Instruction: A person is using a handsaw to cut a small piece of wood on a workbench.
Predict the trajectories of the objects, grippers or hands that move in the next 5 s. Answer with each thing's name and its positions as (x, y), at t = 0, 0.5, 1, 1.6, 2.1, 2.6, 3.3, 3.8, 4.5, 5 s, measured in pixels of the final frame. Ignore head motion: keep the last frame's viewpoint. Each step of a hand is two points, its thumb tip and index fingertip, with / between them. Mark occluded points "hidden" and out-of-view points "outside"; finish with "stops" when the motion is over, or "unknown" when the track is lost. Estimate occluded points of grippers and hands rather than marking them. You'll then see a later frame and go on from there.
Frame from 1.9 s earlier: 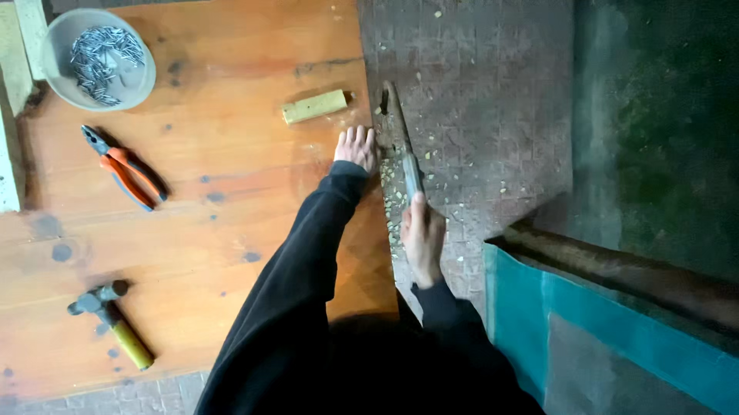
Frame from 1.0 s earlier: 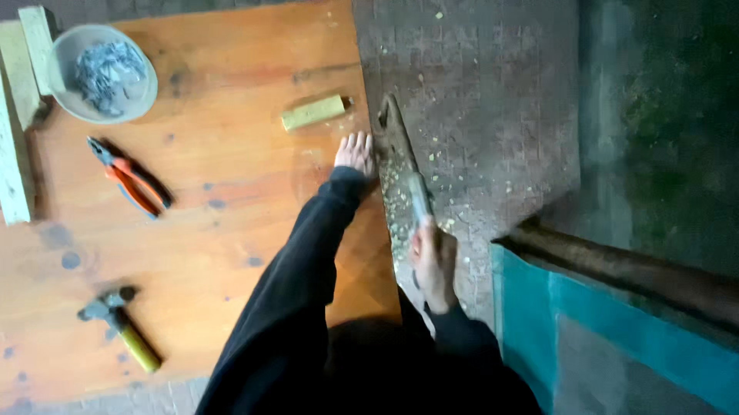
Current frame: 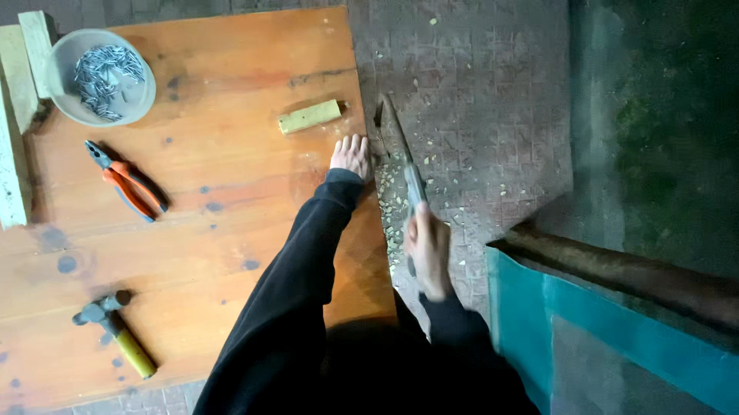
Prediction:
hacksaw with grey handle: (410, 168) (394, 121) (410, 184) (403, 140) (390, 129) (408, 169) (386, 132) (396, 123) (410, 137) (432, 148)
left hand: (371, 159)/(365, 138) (368, 159)/(369, 138) (368, 159)/(366, 140) (367, 158)/(367, 137) (362, 160)/(364, 139) (365, 160)/(364, 138) (362, 164)/(362, 142) (380, 164)/(369, 146) (372, 173)/(369, 154) (367, 170)/(358, 147)
right hand: (423, 202)/(411, 235) (404, 129)/(395, 156) (427, 223)/(413, 256) (412, 169)/(400, 200) (400, 146)/(393, 174) (420, 198)/(407, 235) (393, 141)/(390, 172) (409, 128)/(397, 162) (439, 141)/(426, 164) (458, 167)/(445, 200)

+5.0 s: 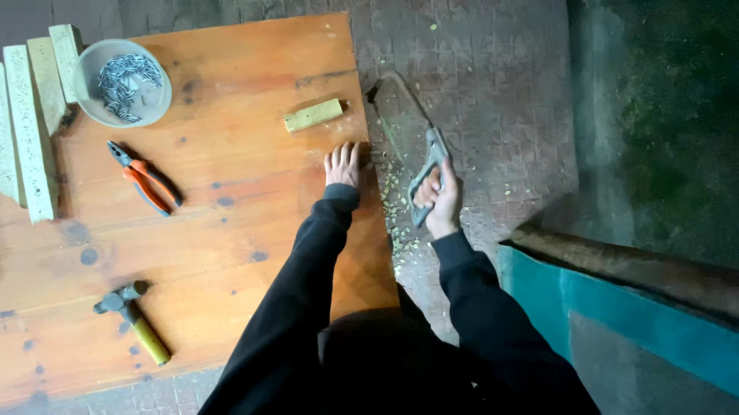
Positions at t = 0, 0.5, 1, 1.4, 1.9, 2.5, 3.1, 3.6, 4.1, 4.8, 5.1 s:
hacksaw with grey handle: (425, 138) (412, 167) (408, 186) (407, 185) (394, 145) (395, 141) (402, 165) (407, 167) (393, 137) (394, 146) (420, 161)
right hand: (450, 156)/(439, 187) (427, 191)/(418, 223) (420, 216)/(412, 251) (419, 217)/(410, 251) (400, 170)/(394, 199) (405, 166)/(394, 187) (418, 197)/(403, 224) (429, 181)/(415, 221) (408, 154)/(398, 180) (408, 166)/(398, 202) (448, 171)/(436, 210)

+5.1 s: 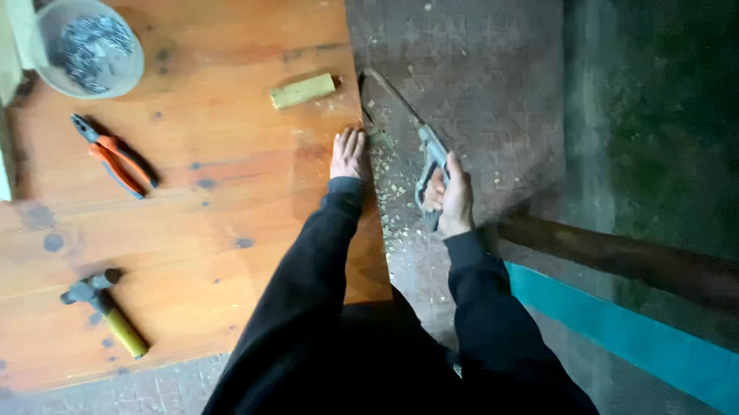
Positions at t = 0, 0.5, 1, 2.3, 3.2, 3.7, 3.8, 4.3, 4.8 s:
hacksaw with grey handle: (424, 138) (390, 113) (410, 139) (395, 112) (403, 144) (399, 150) (399, 144) (403, 122) (412, 122)
right hand: (453, 150)/(439, 192) (401, 114)/(393, 153) (427, 155)/(409, 194) (410, 129)/(396, 162) (422, 172)/(404, 209) (410, 179)/(396, 215) (414, 171)/(398, 209) (423, 124)/(413, 163) (445, 134)/(428, 162)

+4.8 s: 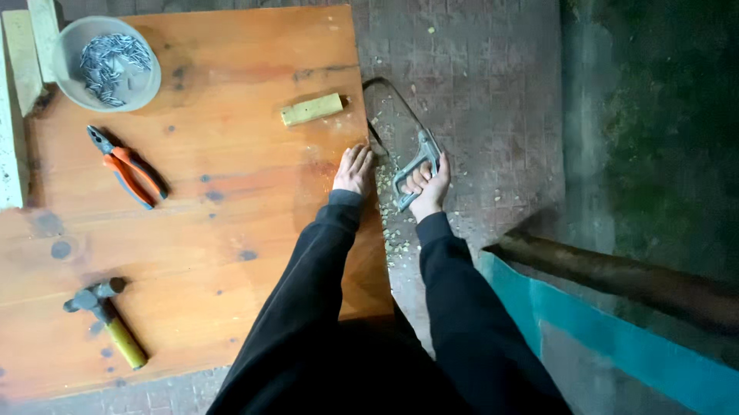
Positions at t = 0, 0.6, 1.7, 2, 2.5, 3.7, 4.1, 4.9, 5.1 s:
hacksaw with grey handle: (413, 138) (424, 141) (421, 175) (422, 178) (428, 180) (405, 182) (407, 182) (400, 169) (409, 148)
left hand: (375, 166)/(372, 151) (372, 167)/(369, 152) (368, 172)/(362, 161) (364, 177)/(365, 157) (362, 186)/(359, 155) (371, 163)/(368, 150) stops
right hand: (444, 150)/(428, 177) (457, 151)/(440, 171) (443, 205)/(424, 240) (444, 211)/(425, 244) (450, 215)/(428, 246) (423, 224)/(404, 255) (421, 223)/(403, 253) (418, 205)/(400, 237) (435, 161)/(418, 203)

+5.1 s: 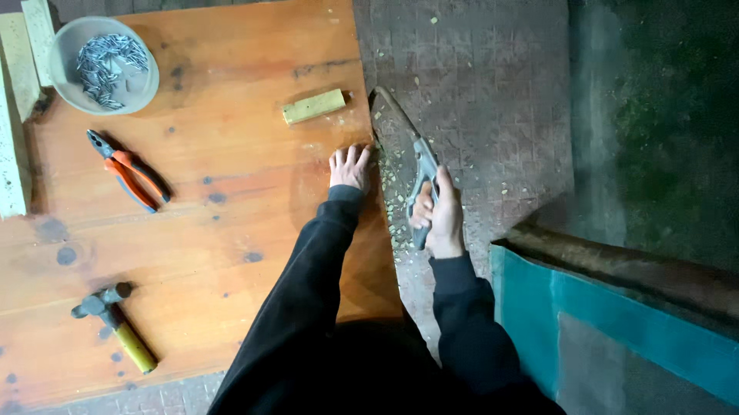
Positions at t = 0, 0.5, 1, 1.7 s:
hacksaw with grey handle: (417, 150) (400, 142) (399, 128) (406, 131)
right hand: (444, 163)/(427, 206) (416, 171)/(400, 205) (415, 146)/(399, 180) (423, 160)/(403, 190)

